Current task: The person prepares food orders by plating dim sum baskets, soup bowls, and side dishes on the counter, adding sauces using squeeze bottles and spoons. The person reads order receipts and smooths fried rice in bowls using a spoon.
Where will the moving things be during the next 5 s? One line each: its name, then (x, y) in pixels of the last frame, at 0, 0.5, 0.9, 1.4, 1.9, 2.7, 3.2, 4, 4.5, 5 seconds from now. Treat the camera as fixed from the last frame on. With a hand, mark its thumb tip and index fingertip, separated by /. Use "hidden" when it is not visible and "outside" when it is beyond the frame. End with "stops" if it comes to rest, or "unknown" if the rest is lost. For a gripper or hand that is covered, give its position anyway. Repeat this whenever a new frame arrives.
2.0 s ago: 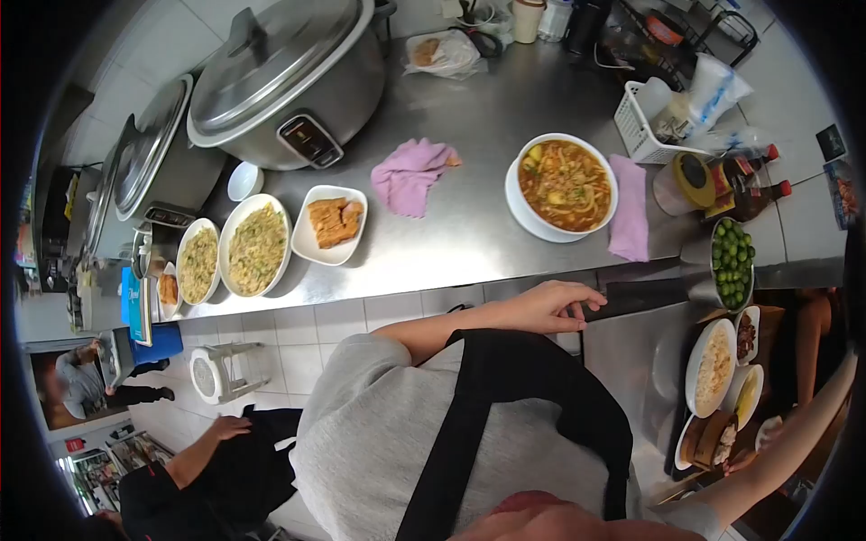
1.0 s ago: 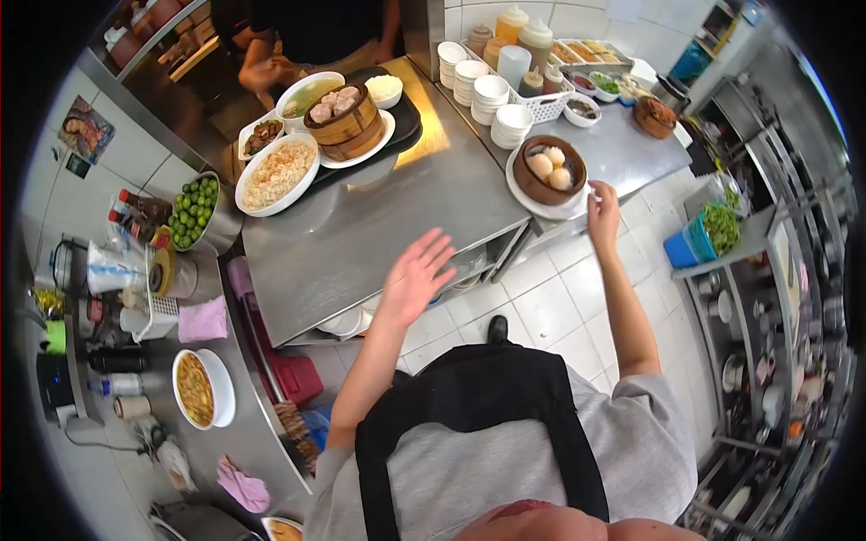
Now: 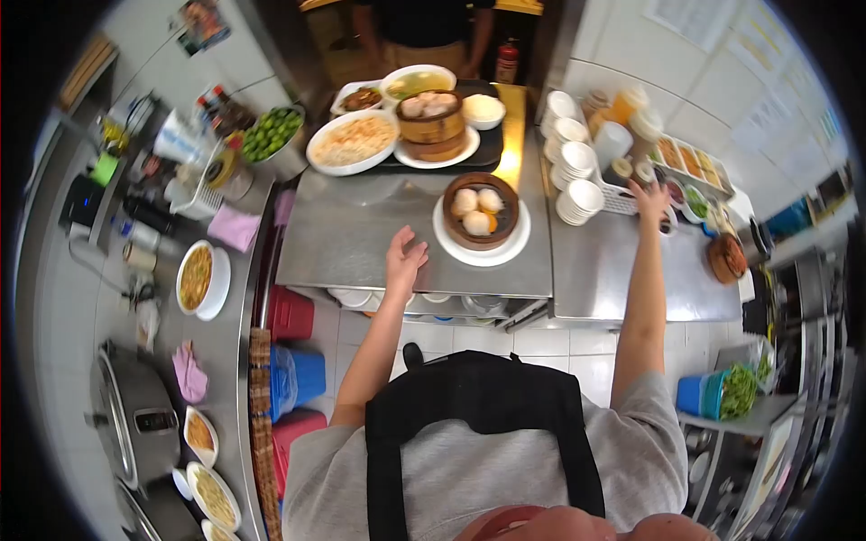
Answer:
small squeeze bottle of reddish-brown sauce: (644, 173) (656, 151) (520, 230) (532, 208) (643, 175) hidden hidden (643, 173) stops
left hand: (420, 245)/(407, 229) (336, 300)/(333, 287) (323, 298)/(322, 284) (306, 300)/(306, 287) (332, 321)/(330, 308) (278, 337)/(273, 325) (235, 310)/(234, 299) (437, 348)/(444, 340) (477, 466)/(475, 467) (537, 533)/(534, 527)
right hand: (627, 183)/(651, 178) (642, 153)/(662, 141) (513, 245)/(514, 214) (518, 222)/(524, 194) (639, 167)/(652, 162) (488, 57)/(492, 27) (252, 172)/(240, 152) (679, 327)/(678, 327) (662, 300)/(662, 300) (608, 279)/(609, 268)

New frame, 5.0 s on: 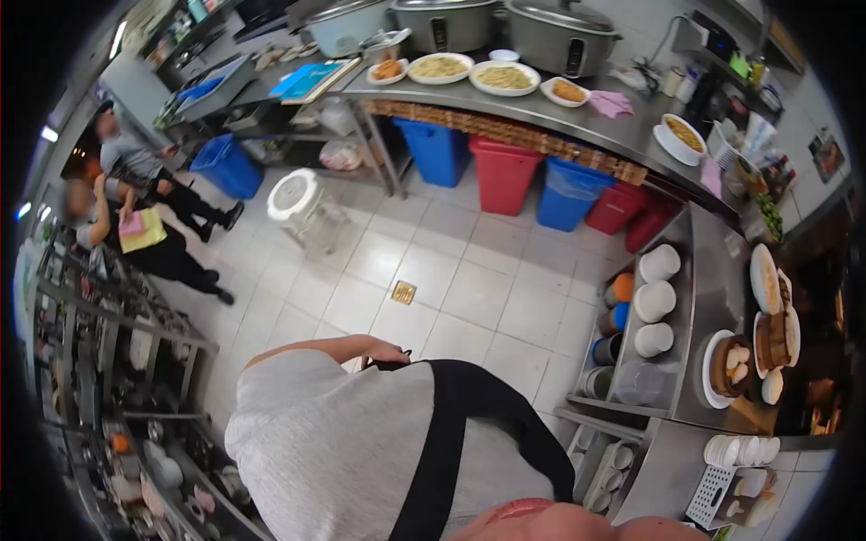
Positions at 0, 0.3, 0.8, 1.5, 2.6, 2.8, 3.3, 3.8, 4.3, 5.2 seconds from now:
round white plate: hidden hidden hidden hidden (593, 472) (592, 445) (601, 470) (611, 463) (613, 454) (630, 507)
bamboo steamer of chicken feet: outside outside outside outside outside outside outside outside outside (649, 536)
left hand: (409, 362)/(405, 363) (387, 392)/(382, 388) (406, 411)/(399, 391) (397, 415)/(390, 396) (573, 460)/(586, 450) (571, 453)/(588, 433) (576, 468)/(589, 450) (590, 457)/(604, 439) (593, 444)/(605, 429) (630, 490)/(631, 484)
right hand: (640, 489)/(643, 493) (647, 474)/(653, 476) (652, 485)/(660, 484) (646, 503)/(655, 506) (602, 540)/(612, 533) outside outside outside outside outside

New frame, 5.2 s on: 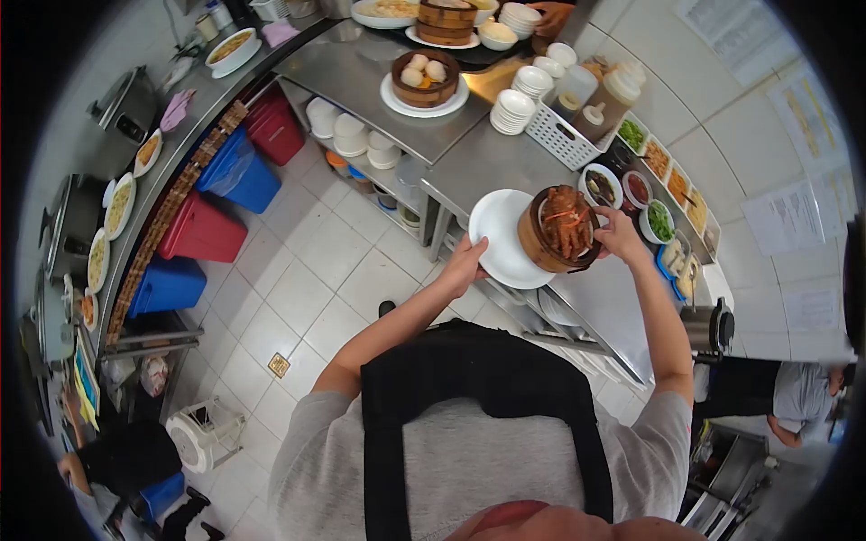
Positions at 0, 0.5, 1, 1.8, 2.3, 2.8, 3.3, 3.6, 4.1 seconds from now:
round white plate: (516, 239) (494, 229) (515, 197) stops
bamboo steamer of chicken feet: (560, 229) (504, 216) (518, 187) stops
left hand: (486, 237)/(487, 231) (453, 213)/(462, 210) (373, 232)/(400, 229) (342, 354)/(331, 355) (348, 359)/(335, 356) (359, 365)/(357, 370) (347, 85)/(359, 66) (422, 30)/(432, 32) (445, 208)/(450, 214)
right hand: (598, 234)/(593, 211) (546, 211)/(541, 186) (558, 183)/(555, 165) (560, 179)/(557, 165) (558, 176)/(560, 167) (558, 178)/(558, 168) (559, 184)/(558, 172) (556, 176)/(558, 167) (554, 170)/(554, 164)

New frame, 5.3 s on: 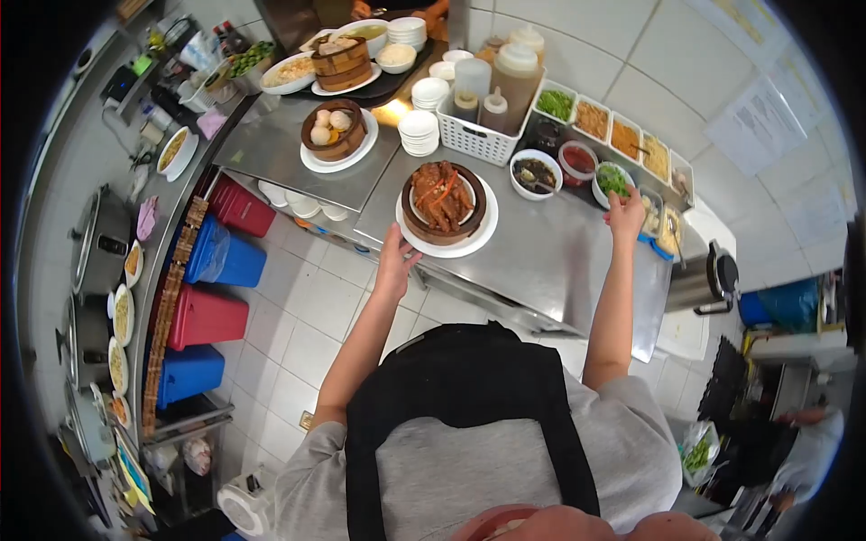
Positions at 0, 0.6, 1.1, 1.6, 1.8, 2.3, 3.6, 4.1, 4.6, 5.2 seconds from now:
metal spoon: hidden (591, 162) (600, 186) (472, 185) (483, 174) (506, 179) (549, 183) (557, 184) (465, 186) (600, 168)
left hand: (397, 223)/(401, 222) (364, 275)/(366, 264) (370, 272)/(374, 260) (360, 270)/(366, 255) unknown
right hand: (616, 193)/(624, 187) (601, 156)/(597, 157) (628, 190)/(620, 187) (506, 176)/(496, 176) (509, 172)/(499, 169) (555, 177)/(540, 175) (566, 171)/(563, 176) (593, 184)/(582, 181) (502, 177)/(492, 179) (632, 176)/(621, 170)

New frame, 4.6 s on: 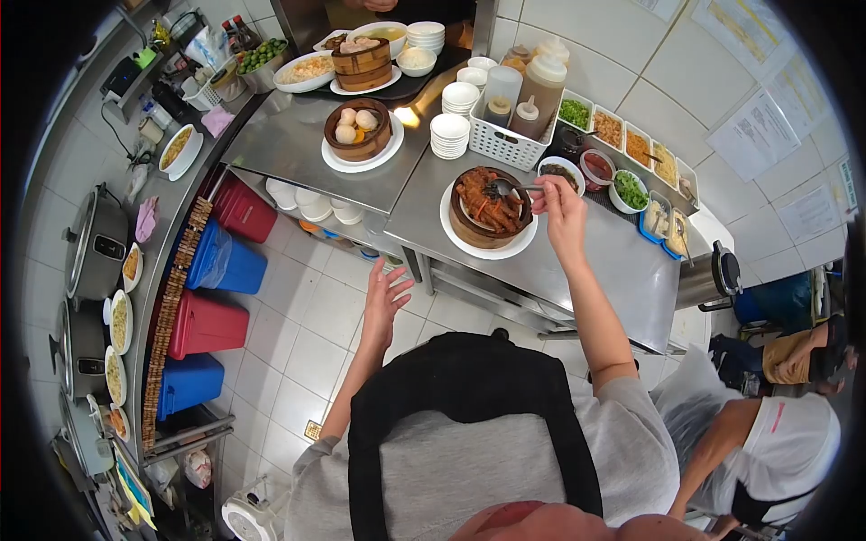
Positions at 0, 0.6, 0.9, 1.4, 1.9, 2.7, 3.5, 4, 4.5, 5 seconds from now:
small squeeze bottle of reddish-brown sauce: (525, 118) (525, 118) (525, 118) (525, 118) (525, 118) (594, 166) (573, 227) (560, 208) (566, 166) (537, 127)
small squeeze bottle of dark sauce: (498, 111) (498, 111) (498, 111) (498, 111) (499, 111) (416, 157) (417, 174) (422, 167) (509, 94) (509, 121)
metal spoon: (514, 188) (624, 175) (613, 173) (607, 169) hidden hidden hidden hidden hidden hidden
left hand: (380, 273)/(383, 259) (431, 166)/(431, 154) (489, 120)/(480, 100) (495, 117)/(481, 95) (508, 124)/(490, 99) (458, 157)/(451, 141) (442, 204)/(434, 173) (465, 172)/(450, 158) (526, 92)/(508, 70) (518, 129)/(503, 98)
right hand: (551, 181)/(539, 182) (653, 183)/(642, 177) (628, 172)/(625, 172) (628, 179)/(623, 175) (562, 140)/(579, 127) (583, 151)/(600, 137) (548, 232)/(569, 211) (533, 211)/(543, 199) (555, 141)/(566, 137) (535, 129)/(552, 107)

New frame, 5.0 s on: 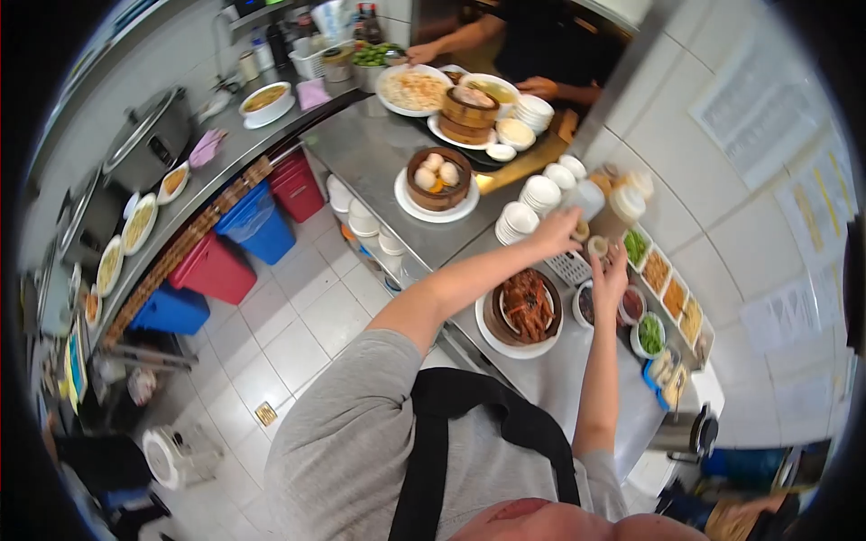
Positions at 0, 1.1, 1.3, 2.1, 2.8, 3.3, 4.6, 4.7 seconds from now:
round white plate: (518, 315) (519, 315) (527, 315) hidden hidden (514, 320) (506, 309) (495, 303)
bamboo steamer of chicken feet: (525, 307) (534, 311) (540, 313) hidden hidden (521, 310) (515, 306) (503, 299)
wooden clothespin: hidden hidden hidden hidden (120, 341) (110, 343) (470, 269) (460, 259)
left hand: (579, 247)/(579, 213) (445, 293)/(455, 275) (319, 293)/(328, 287) (139, 330)/(143, 329) (117, 347)/(117, 342) (113, 349)/(115, 348) (465, 251)/(458, 249) (436, 251)/(437, 252)
right hand: (595, 255)/(617, 241) (560, 344)/(568, 331) (564, 346)/(569, 340) (450, 232)/(453, 236) (344, 302)/(346, 310) (424, 381)/(424, 390) (523, 349)/(548, 337) (512, 344)/(538, 331)

